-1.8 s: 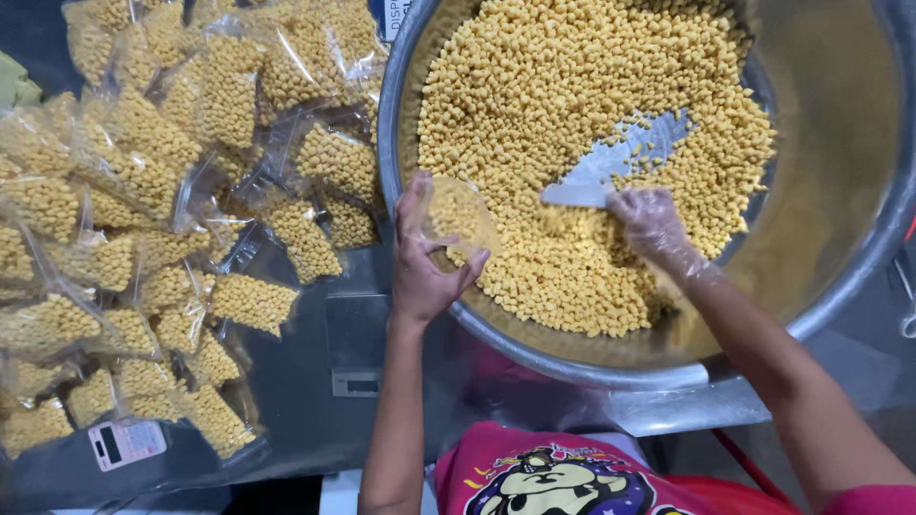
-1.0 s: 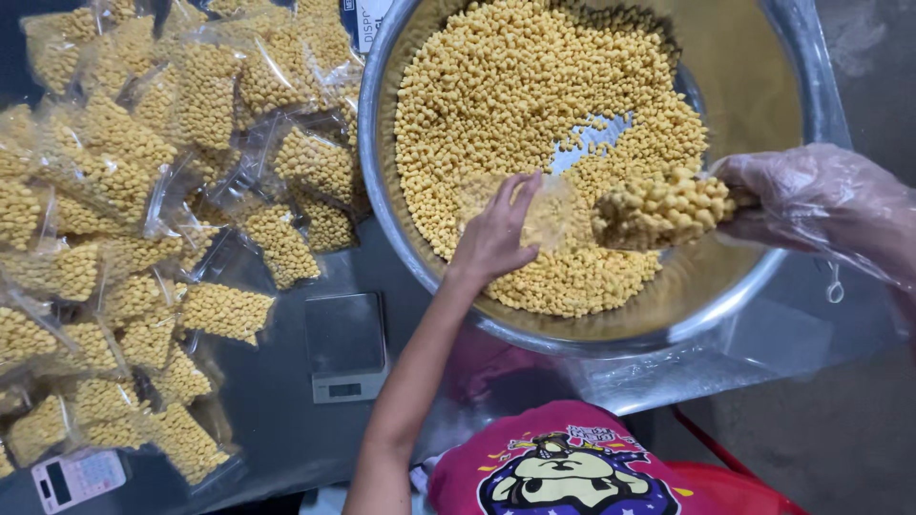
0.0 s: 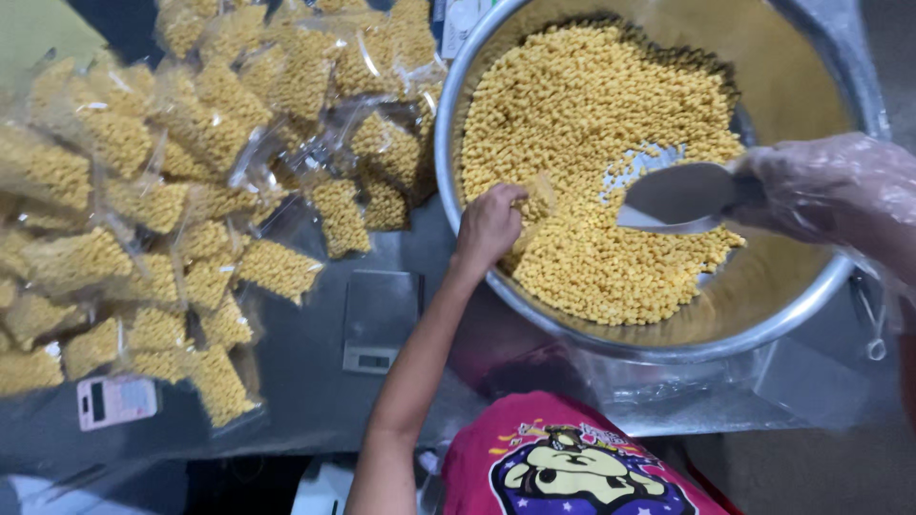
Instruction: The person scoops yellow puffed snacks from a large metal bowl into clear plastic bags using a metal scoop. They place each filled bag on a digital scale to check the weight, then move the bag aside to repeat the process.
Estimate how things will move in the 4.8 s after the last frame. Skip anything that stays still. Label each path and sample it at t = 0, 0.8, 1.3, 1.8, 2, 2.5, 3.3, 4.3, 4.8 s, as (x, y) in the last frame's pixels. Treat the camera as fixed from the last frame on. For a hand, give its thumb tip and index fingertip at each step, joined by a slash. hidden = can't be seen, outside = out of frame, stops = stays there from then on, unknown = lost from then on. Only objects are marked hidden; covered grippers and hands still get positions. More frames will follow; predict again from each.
metal scoop: (687, 197) (678, 252) (628, 211) (673, 216) (670, 239) (610, 234) stops
clear plastic snack bag: (527, 215) (351, 321) (371, 317) (370, 315) (370, 315) (370, 315) (338, 321) (344, 323) (347, 330)
left hand: (514, 203)/(529, 188) (374, 302)/(380, 289) (428, 326)/(424, 305) (496, 412)/(489, 392) (470, 423)/(465, 405) (379, 408)/(373, 394) (297, 343)/(290, 332) (313, 323)/(316, 323) (325, 332)/(325, 335)
right hand: (719, 220)/(732, 190) (727, 267)/(723, 247) (655, 218)/(654, 215) (702, 245)/(699, 245) (695, 276)/(692, 272) (437, 336)/(447, 341) (327, 334)/(320, 326) (314, 337)/(318, 332) (318, 346)/(312, 340)

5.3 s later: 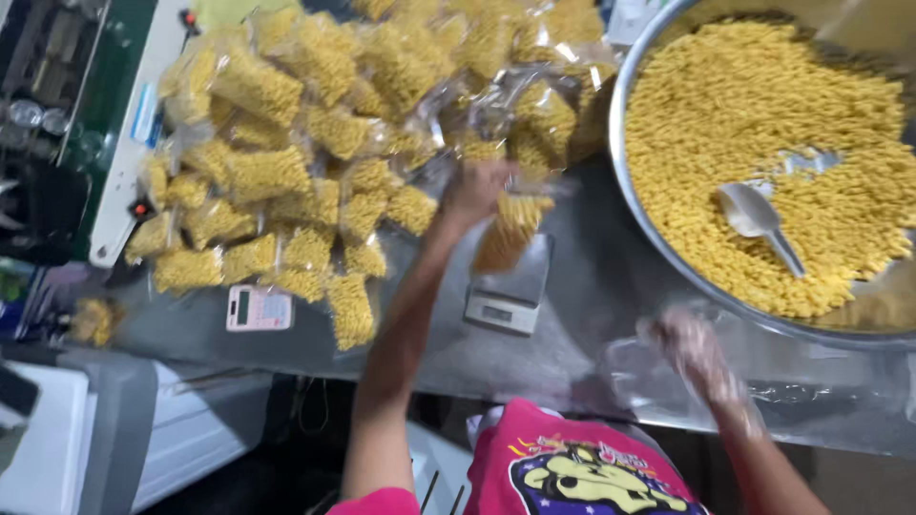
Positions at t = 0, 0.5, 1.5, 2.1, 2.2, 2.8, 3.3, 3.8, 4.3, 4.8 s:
metal scoop: (753, 216) (753, 216) (753, 216) (753, 216) (753, 216) (753, 216) (753, 216) (753, 216) (808, 205) (762, 247)
clear plastic snack bag: (512, 226) (572, 98) stops
clear plastic snack bag: hidden (681, 353) (708, 375) (641, 368) (624, 345) (639, 353) (609, 322) (673, 333) (752, 140) (734, 133)
left hand: (511, 177)/(519, 169) (657, 324)/(662, 333) (707, 382)/(704, 386) (637, 344)/(632, 340) (624, 337)/(620, 319) (631, 301)/(635, 291) (669, 337)/(678, 326) (672, 370)/(708, 290) (775, 198)/(727, 87) (763, 169)/(735, 110)
right hand: (645, 327)/(659, 336) (785, 411)/(786, 408) (716, 365)/(713, 356) (633, 344)/(646, 337) (639, 339)/(652, 315) (628, 341)/(625, 338) (606, 338)/(595, 316) (665, 348)/(640, 331) (878, 195)/(857, 186) (818, 237)/(812, 238)

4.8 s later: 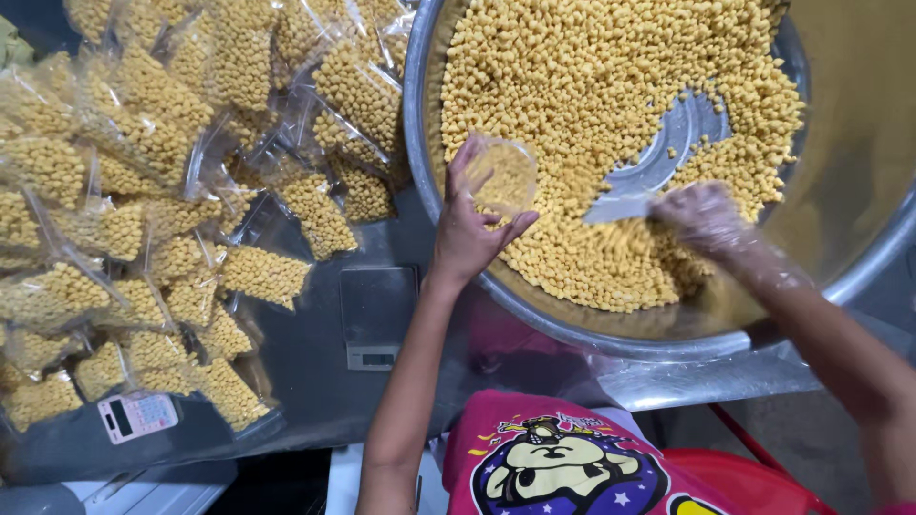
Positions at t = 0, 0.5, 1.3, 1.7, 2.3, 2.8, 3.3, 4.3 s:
metal scoop: (627, 209) (639, 261) (730, 191) (722, 172) (707, 248) (688, 229) (631, 259) (477, 301)
clear plastic snack bag: (499, 177) (551, 189) (582, 203) (534, 201) (369, 295) (359, 318) stops
left hand: (541, 216)/(493, 147) (554, 230)/(535, 143) (607, 243)/(612, 151) (546, 214)/(532, 186) (317, 290)/(344, 264) (406, 319)/(398, 290) (442, 330)/(428, 301) (322, 324)/(297, 313)
right hand: (662, 215)/(659, 212) (688, 276)/(670, 239) (801, 195)/(812, 182) (779, 220)/(790, 198) (765, 300)/(771, 264) (732, 281)/(740, 247) (663, 332)/(668, 302) (467, 353)/(464, 330)

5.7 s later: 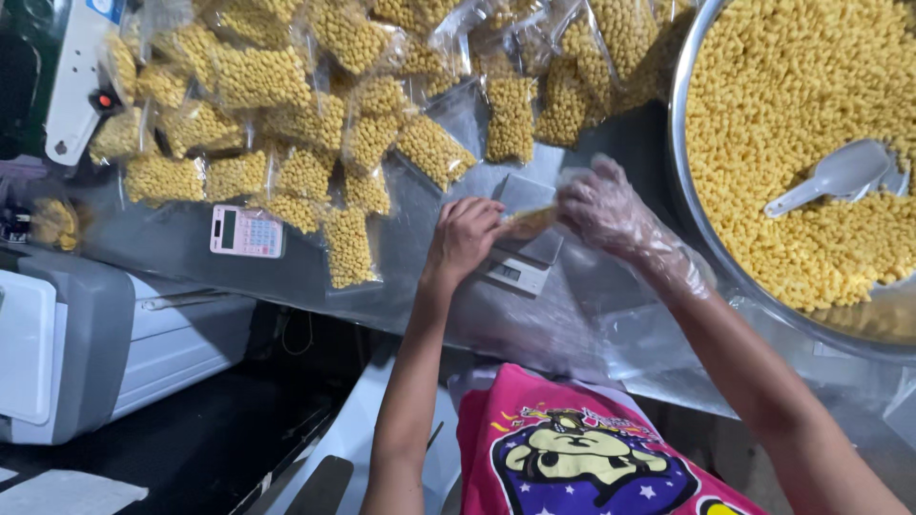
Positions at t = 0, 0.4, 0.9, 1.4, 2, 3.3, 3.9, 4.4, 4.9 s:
clear plastic snack bag: (530, 222) (545, 220) (551, 221) (548, 233) (574, 256) outside stops
clear plastic snack bag: hidden hidden hidden hidden hidden (704, 354) (634, 335) (632, 313) (635, 280)
left hand: (508, 228)/(501, 219) (550, 227)/(542, 211) (540, 218)/(540, 213) (531, 226)/(534, 227) (579, 243)/(581, 237) (711, 352)/(690, 349) (626, 310)/(621, 311) (620, 277)/(617, 259) (646, 279)/(645, 281)
right hand: (558, 222)/(556, 218) (557, 219)/(554, 207) (558, 224)/(565, 218) (559, 228)/(565, 223) (677, 305)/(689, 303) (744, 405)/(747, 408) (634, 305)/(644, 300) (642, 283)/(653, 256) (601, 286)/(590, 265)

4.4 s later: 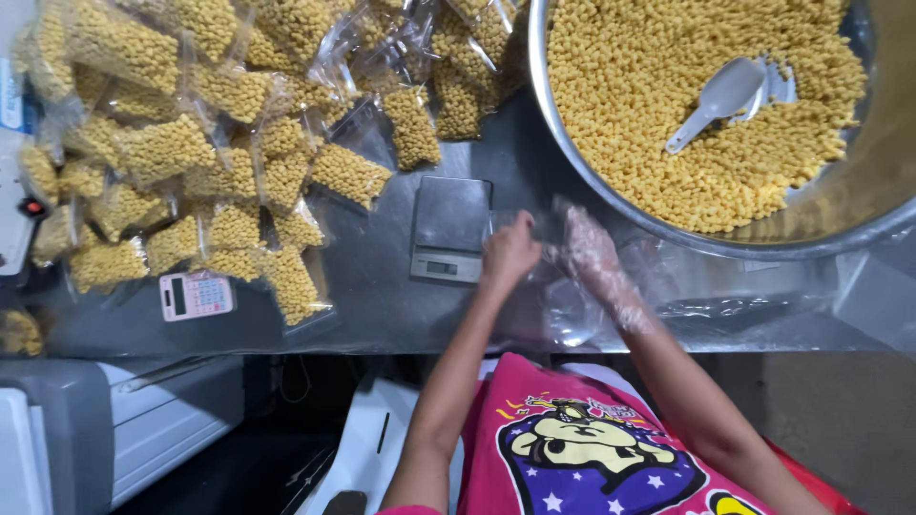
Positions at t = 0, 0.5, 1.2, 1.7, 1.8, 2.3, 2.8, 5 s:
metal scoop: (726, 93) (726, 93) (726, 93) (827, 15) (804, 31) (670, 183) (825, 116) (740, 155)
clear plastic snack bag: (551, 272) (546, 241) (579, 166) (613, 47) (615, 55) (658, 50) (687, 89) (436, 206)
left hand: (534, 241)/(529, 226) (554, 237)/(556, 239) (582, 193)/(582, 120) (641, 93)/outside (640, 95)/outside (658, 90)/outside (687, 136)/(714, 43) (498, 220)/(496, 201)
right hand: (548, 241)/(553, 214) (519, 255)/(503, 238) (689, 123)/(674, 121) (856, 30)/(873, 5) (831, 59)/(840, 26) (707, 185)/(665, 168) outside/(884, 71) (764, 194)/(773, 180)

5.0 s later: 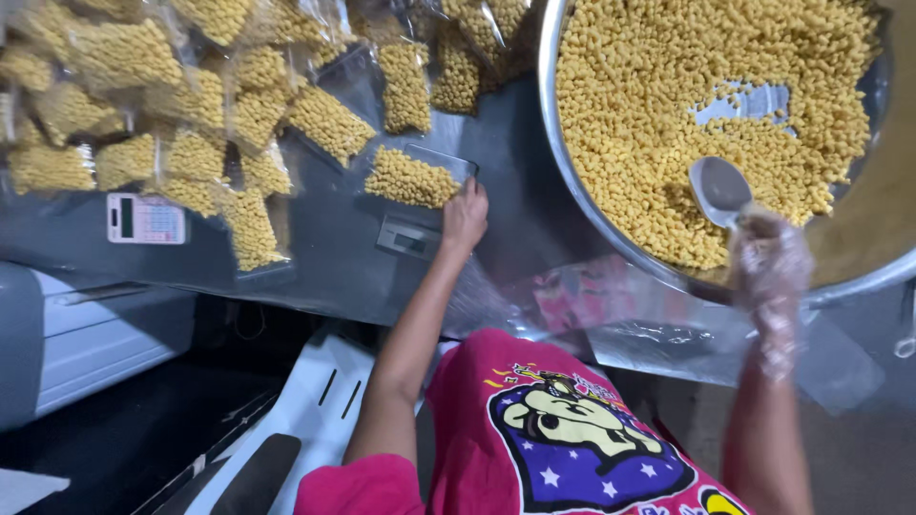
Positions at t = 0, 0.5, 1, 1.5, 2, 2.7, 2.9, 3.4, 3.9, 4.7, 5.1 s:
clear plastic snack bag: (415, 179) (416, 181) (416, 181) (408, 173) (398, 180) (418, 185) (415, 194) (415, 228) (234, 242) (137, 166) (137, 166)
clear plastic snack bag: hidden hidden hidden hidden hidden hidden hidden hidden hidden (605, 308) (570, 319)
left hand: (475, 206)/(477, 186) (505, 327)/(496, 308) (378, 226)/(360, 203) (404, 171)/(396, 139) (385, 188)/(380, 164) (409, 176)/(404, 170) (401, 178)/(402, 176) (404, 220)/(404, 222) (186, 228)/(196, 223) (634, 299)/(594, 314) (593, 312)/(585, 317)
right hand: (734, 239)/(746, 227) (534, 296)/(531, 285) (500, 209)/(499, 206) (414, 170)/(421, 162) (411, 181)/(411, 173) (410, 182)/(412, 175) (405, 184)/(409, 180) (400, 226)/(399, 215) (516, 273)/(531, 273) (615, 323)/(623, 314) (605, 334)/(608, 323)

